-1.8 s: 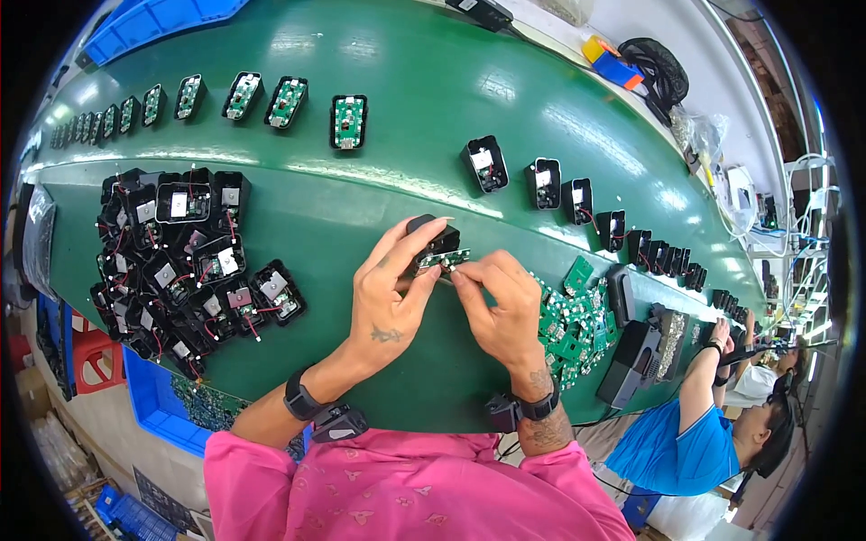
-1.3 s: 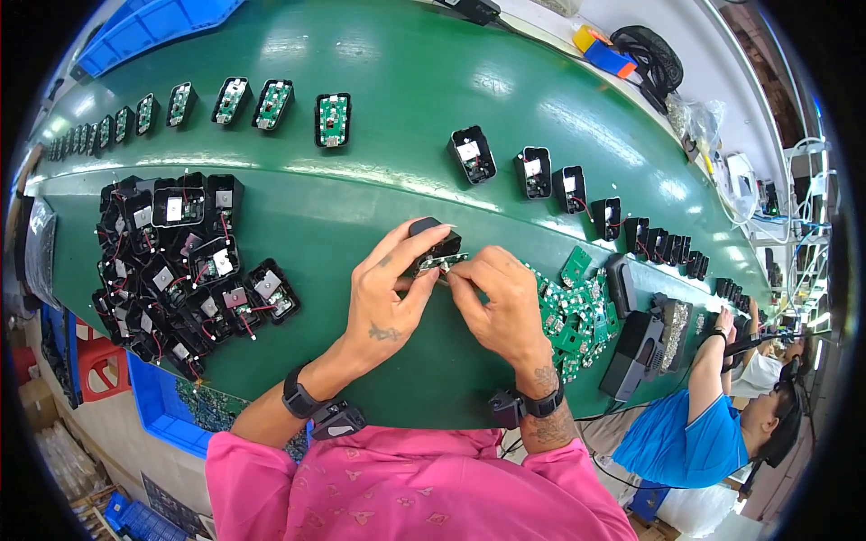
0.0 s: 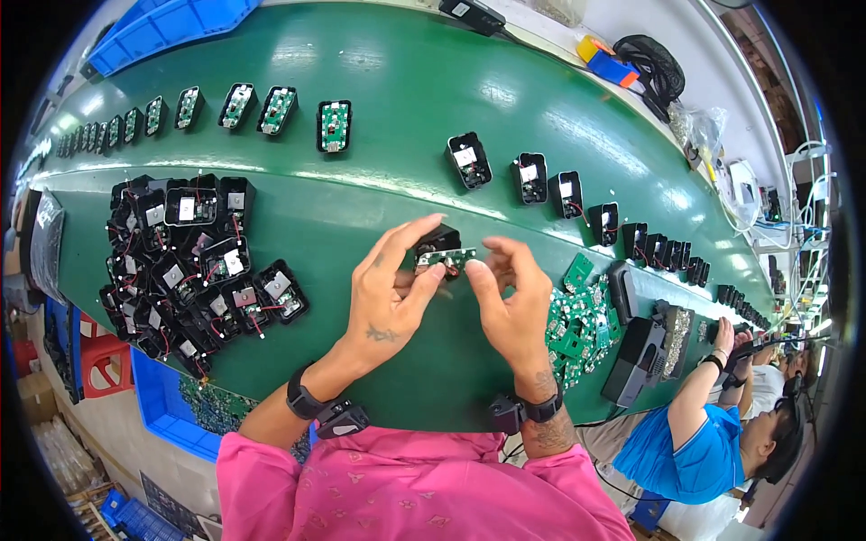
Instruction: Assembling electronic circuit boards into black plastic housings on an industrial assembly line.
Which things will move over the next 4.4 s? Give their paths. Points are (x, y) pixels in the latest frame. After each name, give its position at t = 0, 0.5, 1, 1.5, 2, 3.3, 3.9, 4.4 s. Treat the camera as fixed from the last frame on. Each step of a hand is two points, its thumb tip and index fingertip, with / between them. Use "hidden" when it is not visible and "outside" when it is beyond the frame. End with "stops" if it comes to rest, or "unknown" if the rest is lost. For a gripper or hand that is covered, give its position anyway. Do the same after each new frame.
black plastic housing: (438, 249) (459, 254) (465, 269) (472, 265) (461, 266) (475, 273) (407, 153) (422, 126)
black plastic housing: (468, 161) (468, 161) (468, 161) (468, 161) (468, 161) (468, 161) (468, 161) (486, 155)
green circuit board: (447, 257) (448, 271) (459, 292) (470, 272) (461, 271) (475, 276) (406, 151) (424, 125)
left hand: (442, 273)/(436, 221) (452, 291)/(453, 225) (446, 288)/(458, 239) (444, 282)/(456, 235) (440, 261)/(437, 234) (442, 276)/(444, 241) (379, 141)/(376, 122) (438, 175)/(421, 111)
right hand: (467, 267)/(475, 266) (466, 277)/(464, 275) (461, 291)/(465, 304) (466, 270)/(469, 285) (458, 272)/(460, 286) (457, 275)/(462, 236) (542, 252)/(551, 242) (524, 269)/(536, 256)

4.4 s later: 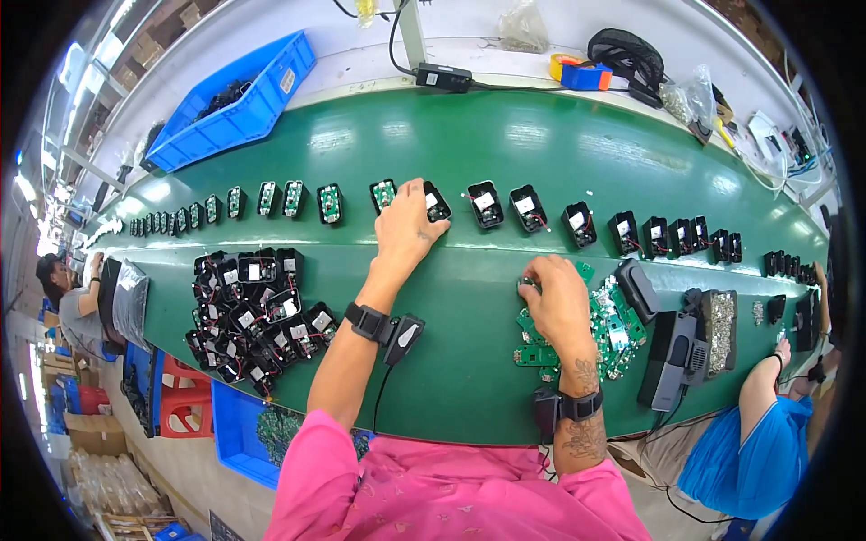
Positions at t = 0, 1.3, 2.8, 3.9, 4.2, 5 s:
black plastic housing: (433, 203) (468, 274) (474, 274) (461, 260) (466, 265) (457, 263)
left hand: (440, 227)/(414, 179) (476, 296)/(486, 285) (483, 297)/(475, 258) (468, 293)/(463, 246) (469, 299)/(471, 252) (474, 293)/(463, 250)
right hand: (526, 290)/(533, 276) (498, 271)/(495, 299) (483, 291)/(483, 282) (481, 299)/(486, 298) (485, 303)/(489, 303) (499, 280)/(503, 279)

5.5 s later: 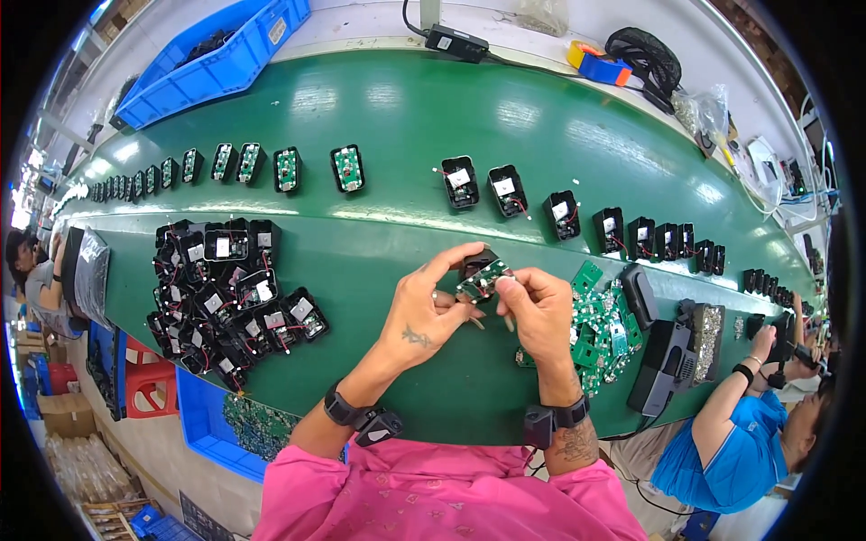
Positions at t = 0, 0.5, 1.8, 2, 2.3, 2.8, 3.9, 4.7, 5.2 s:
black plastic housing: (478, 269) (480, 277) (473, 279) (474, 279) (476, 281) (479, 287) (377, 178) (374, 170) (374, 170)
black plastic housing: (460, 183) (460, 183) (460, 183) (460, 183) (460, 183) (460, 183) (460, 183) (485, 283) (483, 294)
green circuit board: (483, 280) (473, 297) (473, 282) (474, 282) (476, 281) (479, 285) (377, 177) (375, 168) (375, 168)
left hand: (474, 305)/(476, 245) (460, 290)/(475, 246) (464, 273)/(466, 252) (464, 273)/(466, 252) (465, 274)/(468, 254) (468, 284)/(470, 262) (362, 166)/(363, 155) (464, 307)/(469, 245) (482, 328)/(478, 261)
right hand: (499, 278)/(497, 292) (480, 298)/(484, 316) (482, 279)/(481, 246) (485, 278)/(484, 245) (481, 282)/(483, 251) (482, 288)/(485, 260) (568, 258)/(571, 259) (498, 347)/(494, 294) (509, 293)/(499, 280)

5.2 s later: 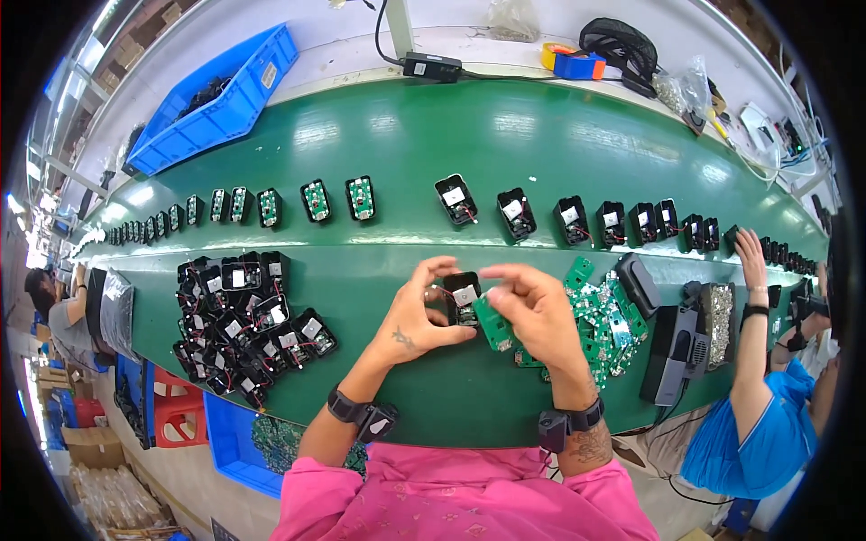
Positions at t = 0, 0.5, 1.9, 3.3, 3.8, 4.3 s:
black plastic housing: (463, 299) (429, 281) (458, 299) (461, 281) (470, 288) (468, 285)
green circuit board: (494, 322) (499, 277) (467, 299) (468, 298) (467, 307) (469, 297)
left hand: (473, 332)/(464, 271) (447, 310)/(447, 249) (470, 312)/(467, 270) (459, 307)/(455, 261) (462, 315)/(466, 270) (467, 309)/(465, 269)
right hand: (491, 296)/(481, 285) (507, 286)/(501, 287) (485, 299)/(490, 284) (477, 311)/(480, 309) (481, 317)/(487, 318) (479, 307)/(487, 309)

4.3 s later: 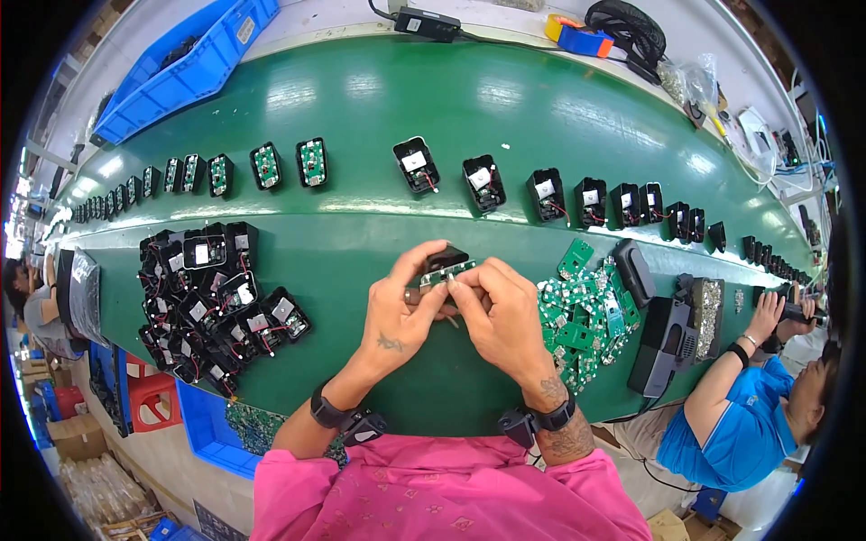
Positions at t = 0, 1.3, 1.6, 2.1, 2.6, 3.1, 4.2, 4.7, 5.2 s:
black plastic housing: (447, 261) (455, 264) (447, 274) (446, 277) (366, 218) (331, 158) stops
black plastic housing: (415, 165) (415, 165) (415, 165) (415, 165) (415, 165) (415, 165) (414, 252) (441, 253) (454, 263)
green circuit board: (447, 273) (453, 285) (445, 279) (444, 276) (366, 216) (330, 157) stops
green circuit board: hidden hidden hidden hidden hidden hidden (510, 283) (457, 276) (466, 272)
left hand: (445, 287)/(443, 241) (429, 287)/(443, 240) (437, 277)/(436, 245) (436, 273)/(436, 254) (356, 205)/(357, 186) (371, 161)/(344, 108) (426, 274)/(442, 264) (450, 291)/(456, 273) (462, 293)/(443, 226)
right hand: (458, 285)/(467, 287) (461, 280)/(469, 298) (458, 278)/(471, 293) (453, 277)/(450, 242) (512, 243)/(512, 220) (570, 303)/(576, 271) (523, 275)/(526, 255) (473, 276)/(471, 250) (476, 272)/(478, 253)

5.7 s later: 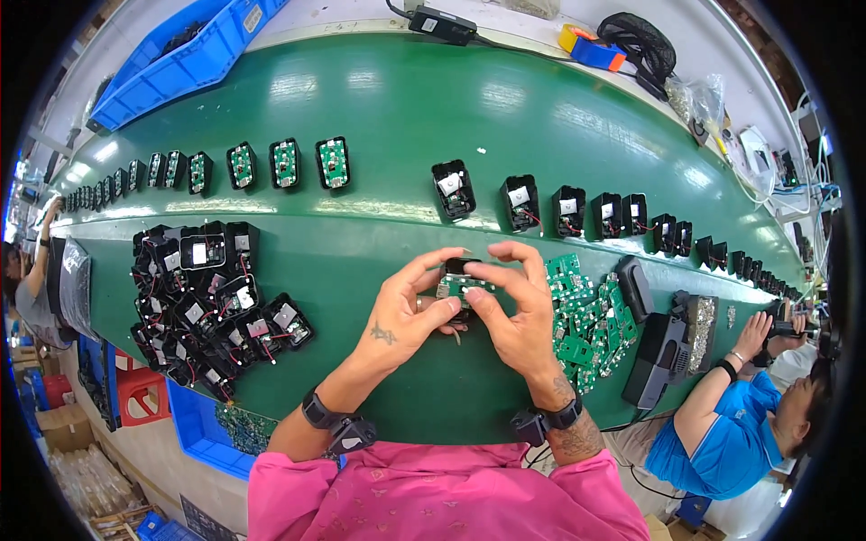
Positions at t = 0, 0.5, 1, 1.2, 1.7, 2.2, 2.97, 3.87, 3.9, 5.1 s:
black plastic housing: (461, 285) (472, 289) (468, 267) (473, 271) (468, 273) (465, 279) (477, 281) (470, 293) (470, 294) (476, 284)
green circuit board: (464, 287) (465, 293) (469, 291) (473, 296) (472, 294) (469, 292) (471, 307) (469, 297) (469, 297) (468, 288)
left hand: (460, 303)/(457, 251) (469, 307)/(469, 260) (454, 303)/(461, 260) (454, 305)/(471, 269) (454, 305)/(470, 269) (453, 309)/(452, 259) (444, 302)/(466, 262) (461, 287)/(459, 268) (461, 287)/(460, 267) (446, 282)/(442, 254)
right hand: (475, 289)/(475, 266) (480, 293)/(484, 287) (480, 308)/(484, 310) (481, 312)/(485, 312) (475, 303)/(479, 302) (484, 303)/(488, 291) (475, 311)/(481, 321) (477, 290)/(471, 259) (477, 290)/(471, 259) (493, 303)/(504, 265)

